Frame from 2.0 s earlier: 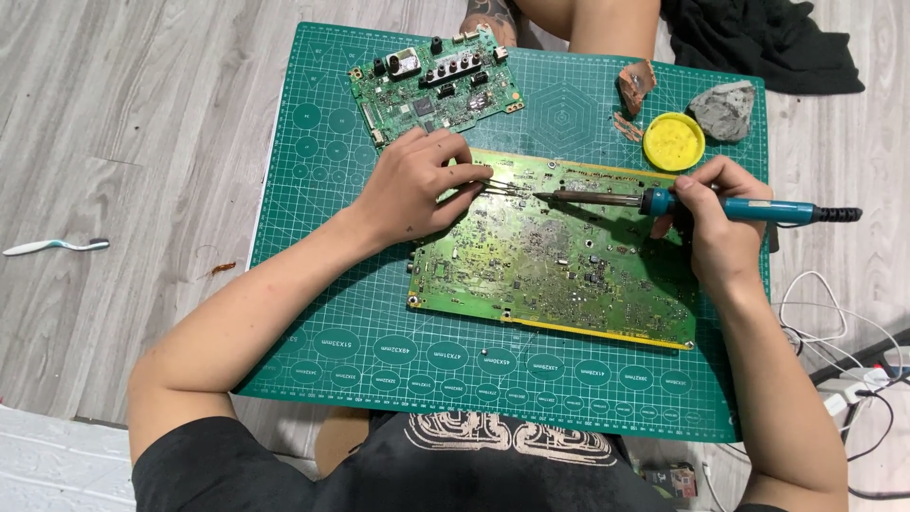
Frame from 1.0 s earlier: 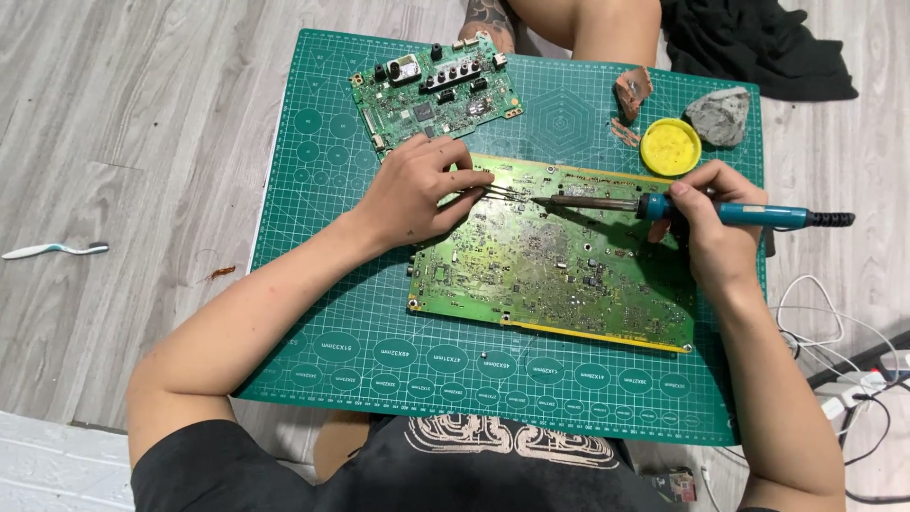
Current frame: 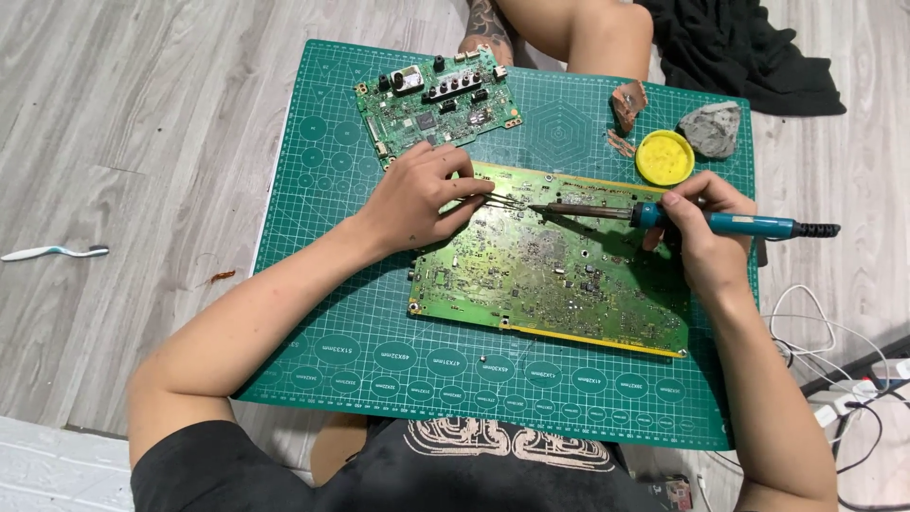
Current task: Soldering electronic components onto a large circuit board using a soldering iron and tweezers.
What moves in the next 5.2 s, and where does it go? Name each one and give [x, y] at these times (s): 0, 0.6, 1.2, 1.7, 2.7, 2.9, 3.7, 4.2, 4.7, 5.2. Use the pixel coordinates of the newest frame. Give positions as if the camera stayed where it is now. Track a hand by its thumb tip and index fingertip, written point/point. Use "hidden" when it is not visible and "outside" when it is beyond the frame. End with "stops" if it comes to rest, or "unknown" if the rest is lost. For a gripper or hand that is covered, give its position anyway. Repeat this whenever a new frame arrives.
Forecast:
metal tweezers: [491, 198] [488, 194] [482, 185] stops
left hand: [480, 195]/[489, 189] [475, 192]/[484, 185] [472, 186]/[477, 178] [462, 188]/[485, 172] [463, 179]/[483, 176] stops

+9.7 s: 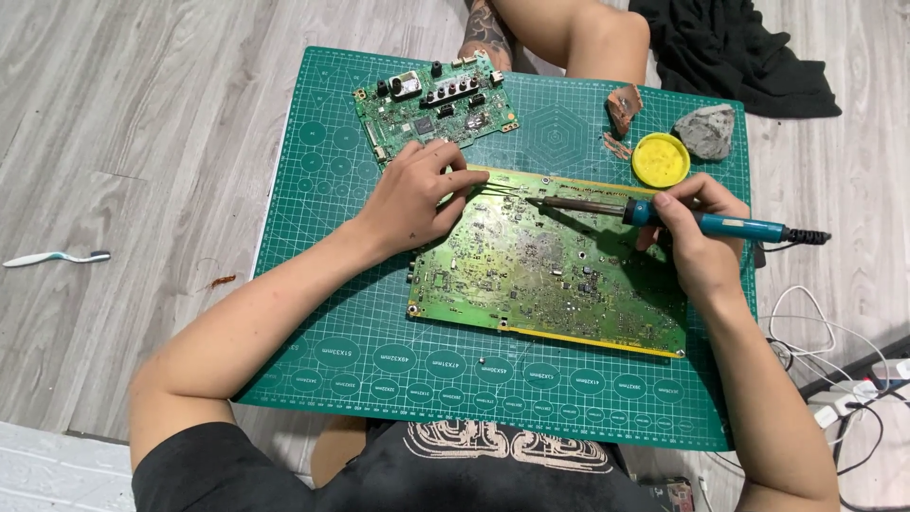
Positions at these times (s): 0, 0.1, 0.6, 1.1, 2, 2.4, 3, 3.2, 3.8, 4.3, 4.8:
teal soldering iron: [641, 213] [645, 209] [661, 213] [683, 208] [677, 215] [679, 214] [663, 214] [640, 224] [617, 226] stops
metal tweezers: [485, 185] [486, 186] [488, 197] [489, 197] [491, 203] [491, 203] [488, 194] [481, 191] [463, 200] stops
left hand: [462, 192]/[482, 176] [463, 192]/[482, 177] [465, 200]/[488, 187] [463, 202]/[489, 188] [468, 207]/[491, 194] [467, 207]/[490, 193] [469, 197]/[487, 186] [469, 191]/[479, 184] [456, 195]/[444, 194] stops
right hand: [658, 199]/[664, 207] [663, 196]/[666, 201] [691, 185]/[686, 199] [707, 178]/[706, 194] [705, 179]/[698, 197] [706, 177]/[699, 197] [687, 186]/[684, 197] [666, 199]/[659, 210] [631, 218]/[631, 216] stops

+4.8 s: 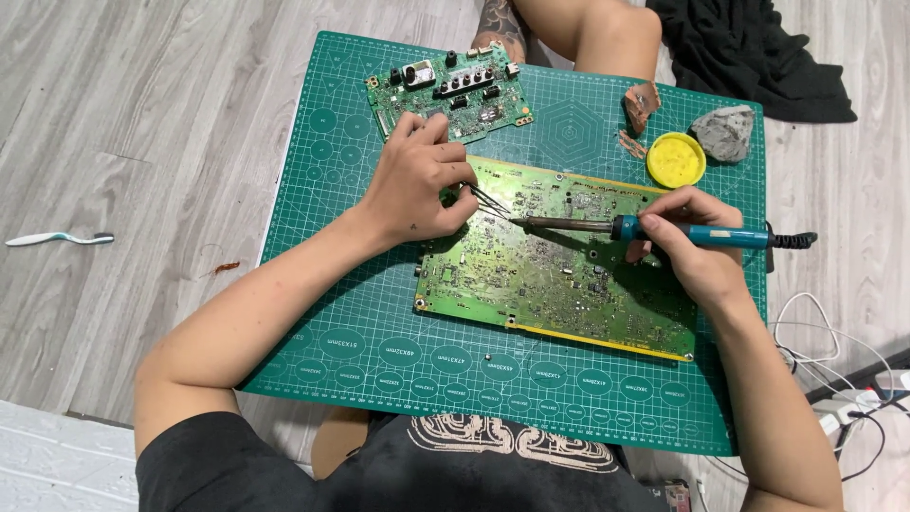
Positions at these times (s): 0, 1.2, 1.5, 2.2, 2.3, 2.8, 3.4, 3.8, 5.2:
teal soldering iron: [628, 228] [637, 222] [636, 225] [652, 221] [653, 220] [655, 220] stops
right hand: [643, 223]/[645, 221] [656, 212]/[655, 212] [654, 212]/[653, 212] [680, 203]/[673, 210] [679, 203]/[675, 208] [685, 201]/[680, 207] stops

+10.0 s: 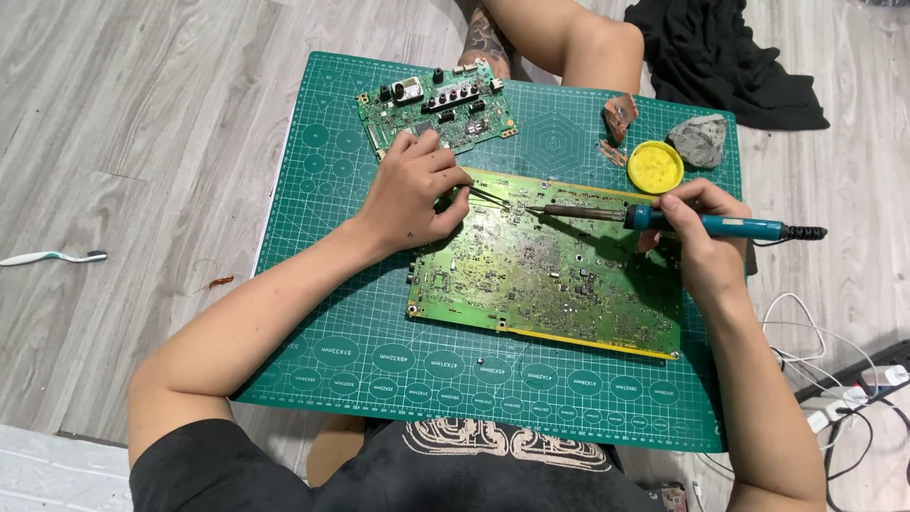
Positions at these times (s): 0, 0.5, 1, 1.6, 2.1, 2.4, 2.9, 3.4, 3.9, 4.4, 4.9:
right hand: [665, 201]/[662, 208] [665, 201]/[669, 203] [668, 213]/[664, 216] [661, 226]/[659, 219] [664, 226]/[661, 220] [667, 221]/[664, 219] stops

